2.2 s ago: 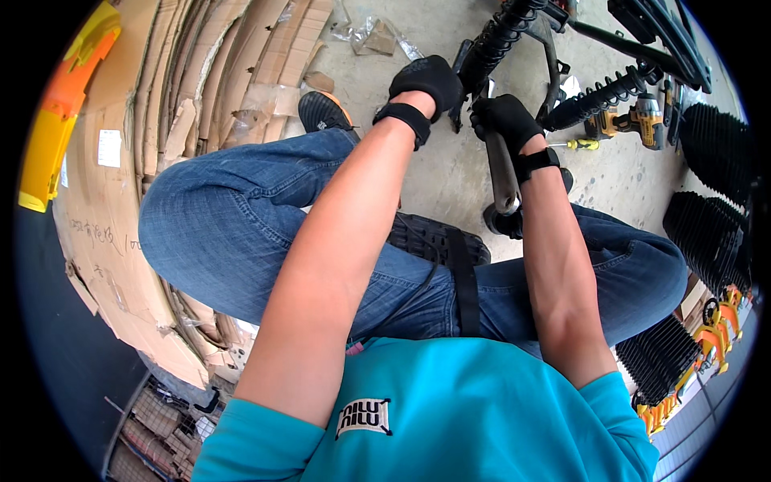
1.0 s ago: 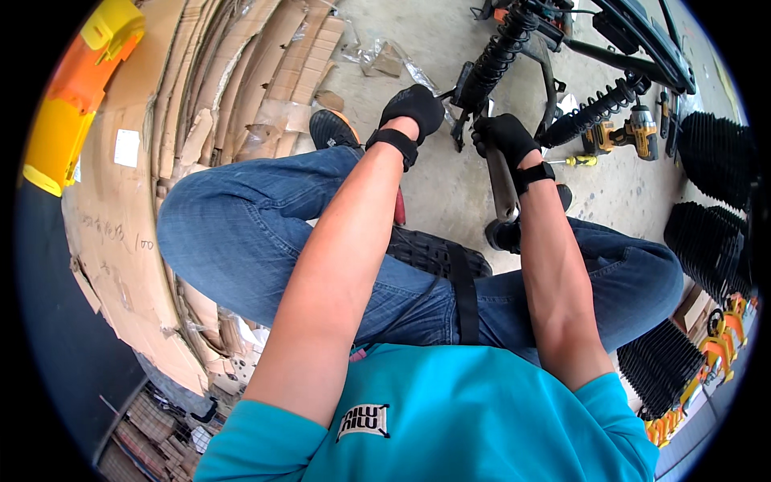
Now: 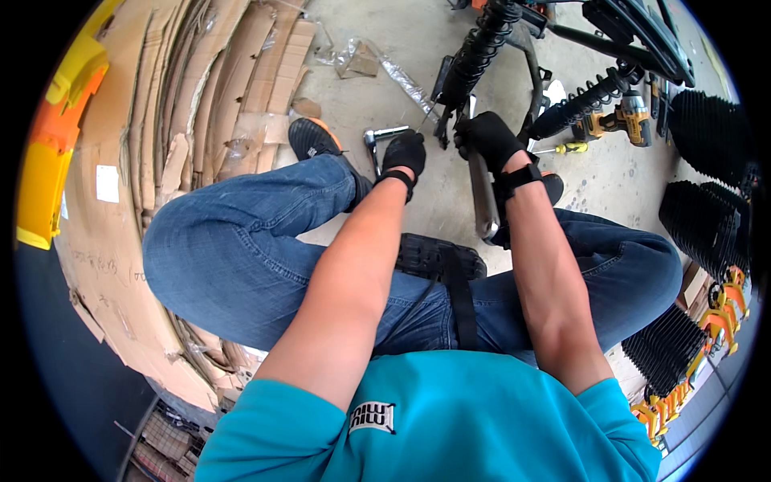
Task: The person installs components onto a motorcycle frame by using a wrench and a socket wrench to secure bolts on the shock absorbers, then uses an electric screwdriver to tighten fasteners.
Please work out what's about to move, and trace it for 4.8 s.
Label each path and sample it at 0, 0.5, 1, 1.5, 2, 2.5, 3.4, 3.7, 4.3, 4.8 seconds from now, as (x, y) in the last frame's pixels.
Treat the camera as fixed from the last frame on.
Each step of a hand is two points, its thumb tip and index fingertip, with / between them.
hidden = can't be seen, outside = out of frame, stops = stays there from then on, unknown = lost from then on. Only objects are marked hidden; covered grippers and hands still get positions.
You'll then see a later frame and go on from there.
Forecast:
small silver wrench: (423, 124) (415, 105) (441, 92) (432, 125) (422, 137) (435, 98) (423, 122) (407, 114) (425, 113) (440, 111)
left hand: (420, 143)/(419, 142) (416, 113)/(405, 117) (436, 99)/(424, 101) (431, 140)/(424, 142) (421, 145)/(412, 151) (432, 102)/(422, 106) (416, 144)/(413, 147) (406, 135)/(400, 134) (433, 97)/(424, 94) (439, 131)/(433, 135)

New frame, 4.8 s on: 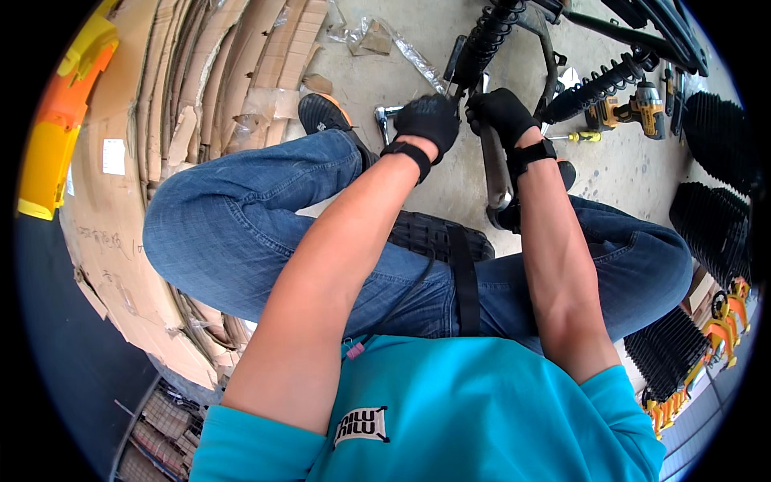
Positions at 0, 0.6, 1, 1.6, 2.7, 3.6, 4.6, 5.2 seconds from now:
small silver wrench: (447, 92) (418, 98) hidden hidden hidden hidden (448, 78) (440, 108)
left hand: (446, 112)/(440, 116) (416, 120)/(410, 121) (435, 72)/(424, 72) (458, 76)/(447, 76) (446, 40)/(439, 40) (412, 140)/(410, 138) (457, 101)/(449, 92) (437, 123)/(433, 125)

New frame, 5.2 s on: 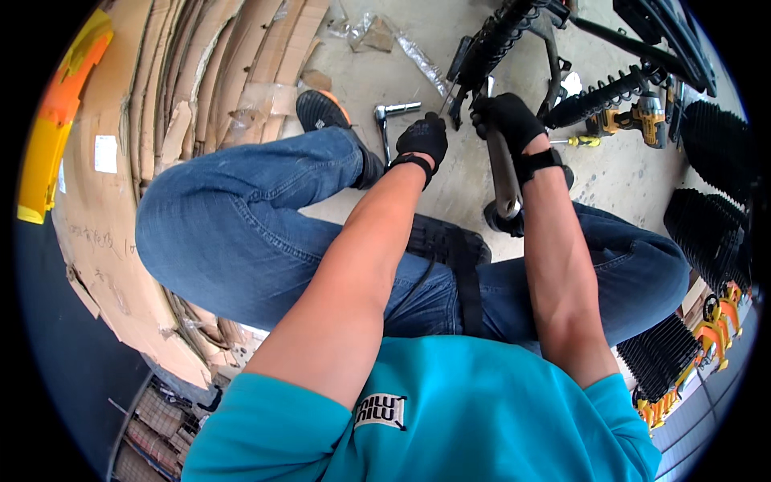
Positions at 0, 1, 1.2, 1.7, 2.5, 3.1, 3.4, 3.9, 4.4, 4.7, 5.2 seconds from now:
small silver wrench: (442, 107) hidden hidden hidden (419, 92) (446, 80) (451, 85) (459, 92) (436, 109) (416, 97) (447, 82)
left hand: (439, 123)/(434, 124) (442, 74)/(438, 73) (452, 72)/(445, 72) (460, 110)/(451, 107) (416, 117)/(408, 120) (440, 91)/(427, 93) (447, 87)/(435, 88) (456, 107)/(443, 110) (431, 130)/(425, 128) (416, 116)/(412, 117) (443, 96)/(435, 94)

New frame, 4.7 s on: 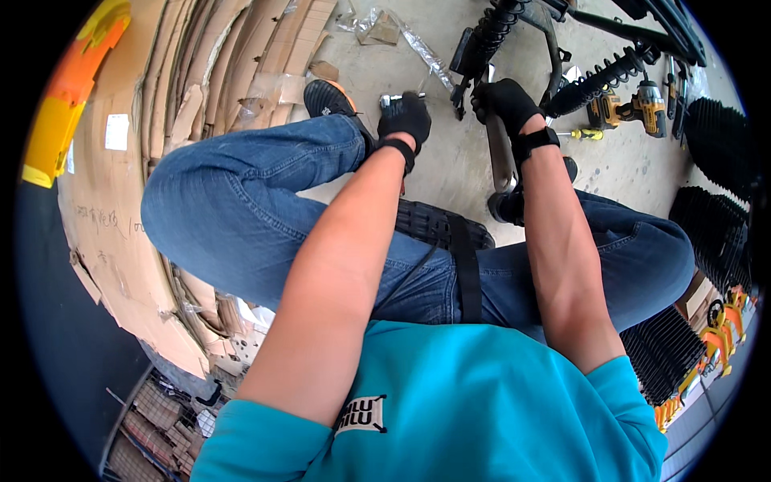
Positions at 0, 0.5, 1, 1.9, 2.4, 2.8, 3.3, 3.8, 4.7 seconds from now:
large adjustable wrench: (496, 134) (495, 134) (495, 136) (489, 140) (493, 143) (499, 142) (535, 137) (594, 137) (610, 112)
small silver wrench: (422, 89) (450, 73) (453, 80) (459, 94) (428, 84) (428, 72) (434, 10) outside outside
left hand: (421, 107)/(417, 108) (447, 86)/(439, 85) (463, 95)/(457, 95) (455, 107)/(444, 108) (425, 96)/(417, 99) (431, 84)/(429, 91) (429, 25)/(419, 32) outside outside
right hand: (478, 90)/(475, 102) (477, 88)/(474, 100) (477, 91)/(475, 104) (472, 97)/(471, 108) (476, 99)/(473, 109) (486, 98)/(486, 107) (533, 71)/(531, 80) (570, 40)/(575, 50) (575, 27)/(577, 36)

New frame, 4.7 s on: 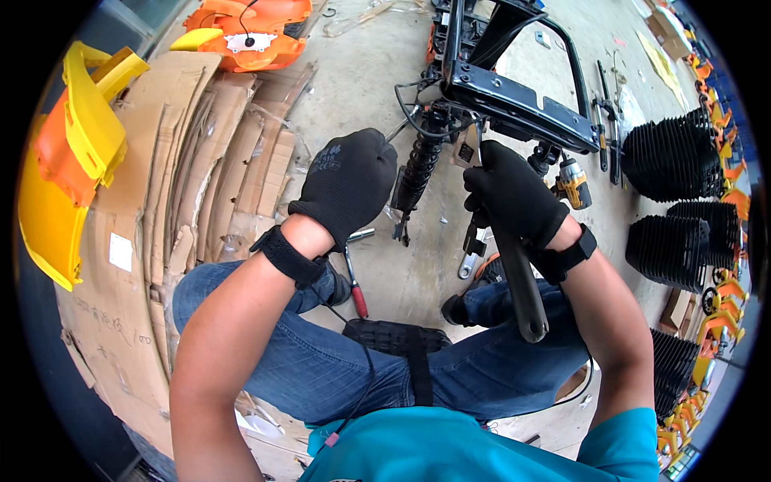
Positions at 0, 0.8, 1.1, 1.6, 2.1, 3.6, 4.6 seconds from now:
large adjustable wrench: (506, 236) (503, 238) (492, 238) (478, 240) (476, 240) (475, 243) (494, 234)
small silver wrench: (395, 134) (403, 138) (402, 136) (397, 134) (408, 127) (414, 150) (372, 125)
left hand: (390, 148)/(378, 158) (396, 155)/(388, 155) (398, 153)/(387, 156) (393, 150)/(384, 158) (406, 141)/(393, 148) (421, 174)/(408, 168) (372, 133)/(365, 131)
right hand: (470, 173)/(475, 177) (465, 173)/(475, 175) (460, 174)/(471, 174) (453, 177)/(466, 179) (454, 179)/(466, 178) (448, 179)/(459, 175) (456, 175)/(463, 174)

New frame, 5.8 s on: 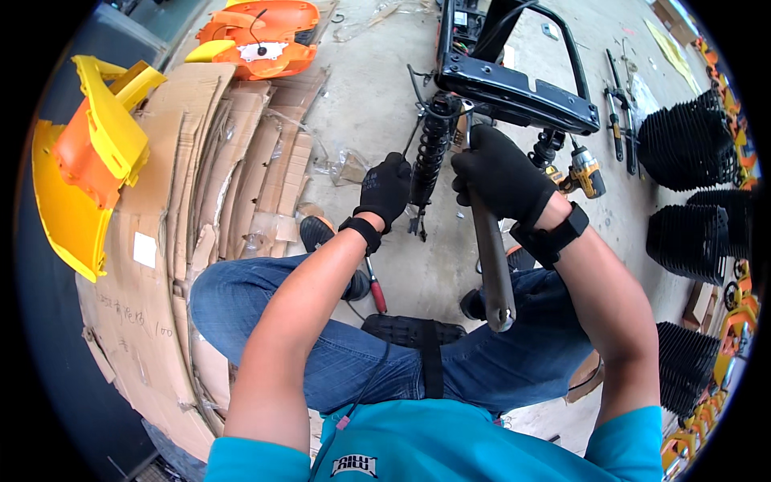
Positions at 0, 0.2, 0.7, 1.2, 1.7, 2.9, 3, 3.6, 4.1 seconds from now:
small silver wrench: (407, 145) (398, 155) (408, 105) hidden hidden (424, 147) (421, 143) (413, 146) (404, 129)
left hand: (408, 168)/(404, 169) (394, 168)/(392, 168) (393, 97)/(385, 97) (413, 71)/(406, 71) (397, 74)/(396, 73) (422, 176)/(414, 172) (422, 174)/(414, 170) (412, 169)/(406, 168) (398, 143)/(390, 139)

